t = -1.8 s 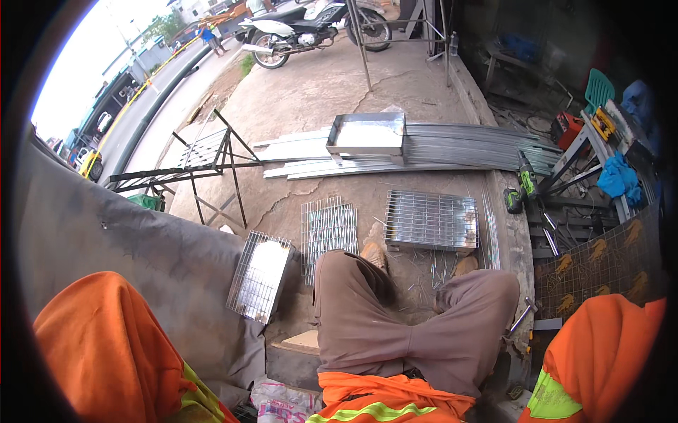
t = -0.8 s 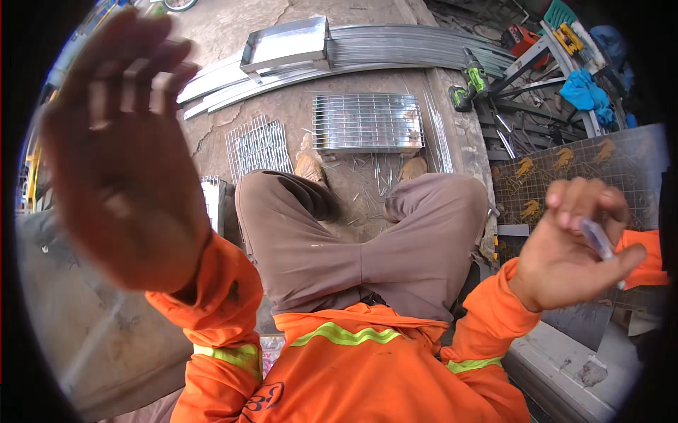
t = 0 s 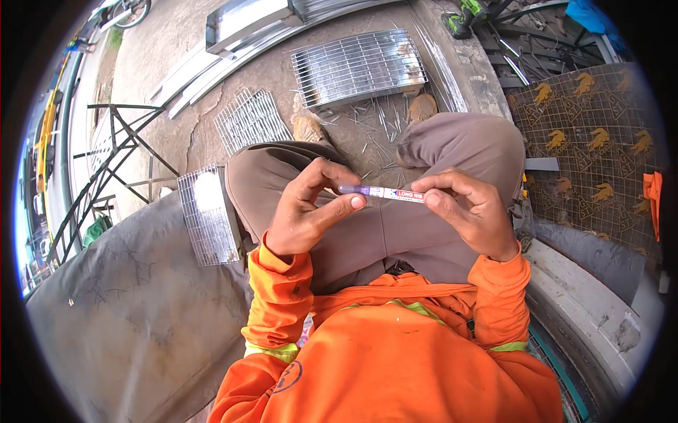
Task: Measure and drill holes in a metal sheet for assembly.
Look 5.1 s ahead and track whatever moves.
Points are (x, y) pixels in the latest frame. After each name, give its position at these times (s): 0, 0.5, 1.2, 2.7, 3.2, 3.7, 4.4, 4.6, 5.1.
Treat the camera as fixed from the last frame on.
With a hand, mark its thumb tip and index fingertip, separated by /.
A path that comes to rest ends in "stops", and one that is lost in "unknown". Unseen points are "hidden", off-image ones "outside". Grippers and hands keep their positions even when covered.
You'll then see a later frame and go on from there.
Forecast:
white marker pen: (394, 195) (375, 205) (461, 180) (433, 142) (454, 74) (434, 111) (440, 79) (435, 97) (425, 105)
translucent purple marker cap: (352, 190) (359, 202) (382, 197) (409, 166) (441, 97) hidden hidden hidden hidden
left hand: (359, 203)/(351, 184) (366, 215)/(358, 202) (381, 217)/(363, 207) (404, 171)/(406, 158) (457, 141)/(439, 121) (373, 110)/(362, 100) (379, 108)/(368, 77) (377, 110)/(366, 79) (371, 100)/(362, 79)
right hand: (432, 199)/(417, 184) (381, 216)/(377, 197) (495, 141)/(464, 172) (423, 155)/(432, 124) (459, 72)/(442, 59) (438, 116)/(443, 111) (443, 88)/(438, 85) (435, 98)/(432, 93) (427, 113)/(424, 102)

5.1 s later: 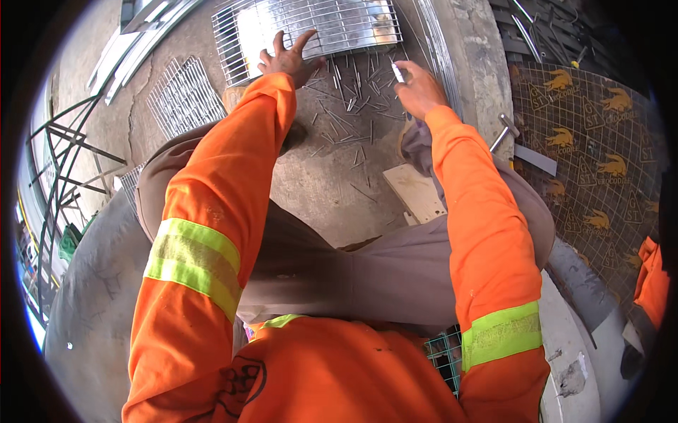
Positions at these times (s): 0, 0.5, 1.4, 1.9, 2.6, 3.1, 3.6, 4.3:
white marker pen: (397, 72) (378, 69) (376, 61) (376, 60) (382, 64) (330, 100) (270, 94) hidden
right hand: (398, 85)/(396, 67) (377, 71)/(379, 65) (379, 62)/(372, 51) (377, 61)/(373, 52) (380, 65)/(379, 58) (329, 105)/(327, 101) (266, 98)/(264, 87) unknown

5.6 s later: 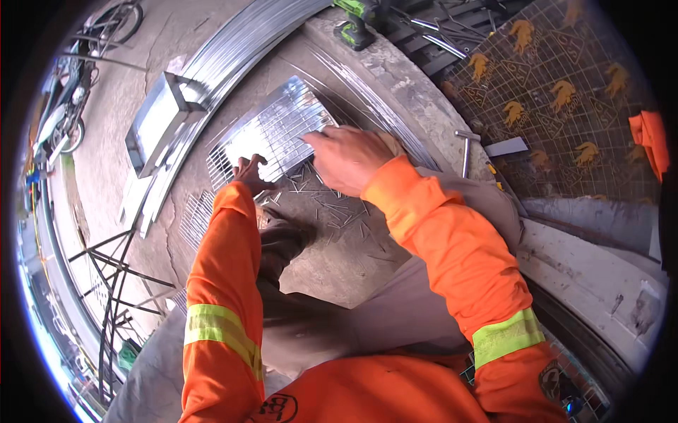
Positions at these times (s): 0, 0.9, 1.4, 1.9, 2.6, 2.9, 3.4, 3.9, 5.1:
white marker pen: hidden (364, 115) (346, 118) (329, 107) (323, 68) (320, 51) (316, 21) (352, 40) (277, 34)
translucent purple marker cap: hidden (392, 149) (376, 149) (354, 141) hidden hidden hidden (371, 79) (245, 77)
wire mesh panel: (265, 137) (195, 240) (210, 250) (197, 224) stops
shiny sheet-metal tray with legs: (280, 135) (280, 135) (280, 135) (275, 138) (279, 126) (274, 122) (291, 138) (294, 117) (286, 126)
left hand: (274, 185)/(263, 158) (201, 248)/(200, 252) (253, 273)/(249, 273) (236, 186)/(232, 183) (280, 200)/(280, 191) (236, 168)/(235, 161) (272, 138)/(267, 143) (288, 134)/(271, 113) (250, 83)/(250, 70)
right hand: (329, 155)/(321, 141) (348, 103)/(332, 90) (328, 110)/(315, 97) (302, 92)/(310, 74) (244, 152)/(249, 143) (236, 120)/(234, 108) (315, 29)/(318, 22) (335, 21)/(341, 18) (279, 43)/(280, 32)

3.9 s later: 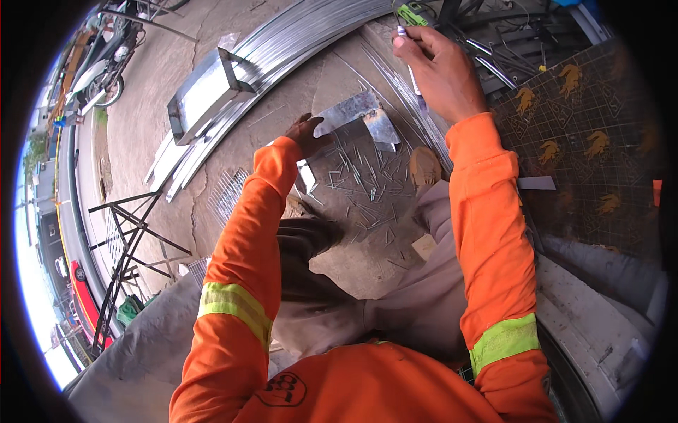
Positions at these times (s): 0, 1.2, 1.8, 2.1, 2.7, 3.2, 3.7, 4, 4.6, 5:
white marker pen: (409, 63) (341, 48) (339, 85) (343, 96) (426, 55) (501, 169) (518, 210) (516, 203) hidden hidden
translucent purple marker cap: (422, 104) (305, 82) (321, 92) (323, 97) (431, 24) (511, 152) (526, 197) hidden hidden hidden
left hand: (333, 135)/(319, 112) (310, 90)/(311, 76) (320, 102)/(320, 83) (331, 129)/(318, 61) (275, 71)/(286, 72) (280, 68)/(291, 70) (332, 108)/(328, 104) (347, 143)/(341, 132) (422, 221)/(423, 207) (432, 223)/(438, 206)
right hand: (396, 43)/(401, 39) (343, 58)/(344, 46) (339, 94)/(336, 78) (328, 110)/(320, 82) outside/(408, 9) outside/(424, 20) (516, 196)/(520, 202) (506, 203)/(512, 205) (464, 108)/(469, 105) (396, 107)/(408, 124)

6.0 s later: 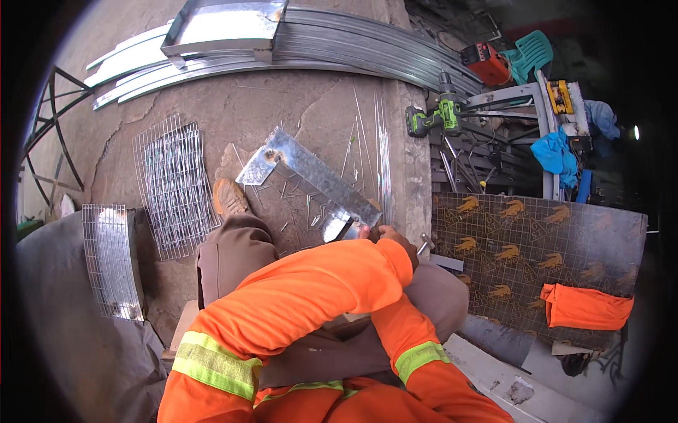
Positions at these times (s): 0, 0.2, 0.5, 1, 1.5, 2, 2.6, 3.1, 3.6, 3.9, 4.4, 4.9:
shiny sheet-metal tray with legs: (318, 180) (306, 180) (331, 174) (316, 178) (306, 206) (306, 206) (306, 206) (306, 206) (335, 192) stops
green and black cordless drill: (441, 112) (441, 112) (441, 112) (442, 114) (447, 242) (446, 288) (468, 256) (443, 234) (437, 230) (434, 228) stops
left hand: (390, 272)/(390, 265) (382, 266)/(376, 266) (387, 259)/(377, 260) (375, 233)/(366, 226) (448, 166)/(452, 186) (453, 192)/(470, 229) (436, 194)/(451, 218) (411, 177)/(391, 162) (328, 188)/(335, 157) stops
right hand: (438, 158)/(435, 179) (364, 220)/(374, 233) (458, 142)/(469, 141) (439, 125)/(459, 121) (439, 283)/(474, 242) (423, 312)/(448, 292) (455, 269)/(453, 260) (433, 242)/(429, 235) (424, 241)/(422, 234) (422, 240)/(419, 232) stops

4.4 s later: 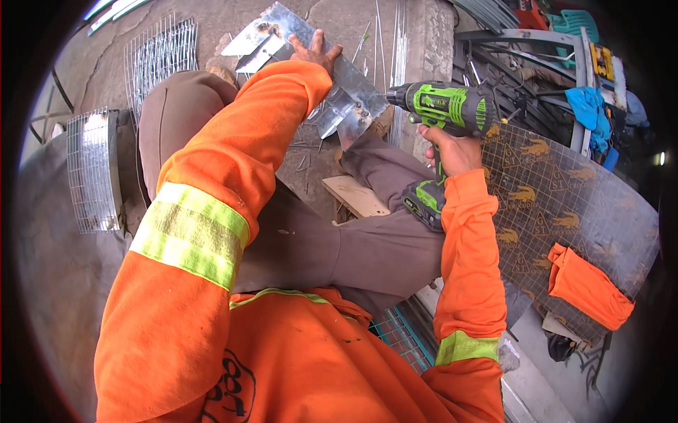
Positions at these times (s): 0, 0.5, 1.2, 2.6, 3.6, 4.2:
green and black cordless drill: (445, 118) (444, 118) (443, 116) (442, 100) (441, 104) (437, 95)
right hand: (426, 131)/(425, 125) (425, 131)/(425, 127) (422, 129)/(427, 126) (426, 122)/(430, 125) (422, 123)/(424, 126) (418, 117)/(424, 127)

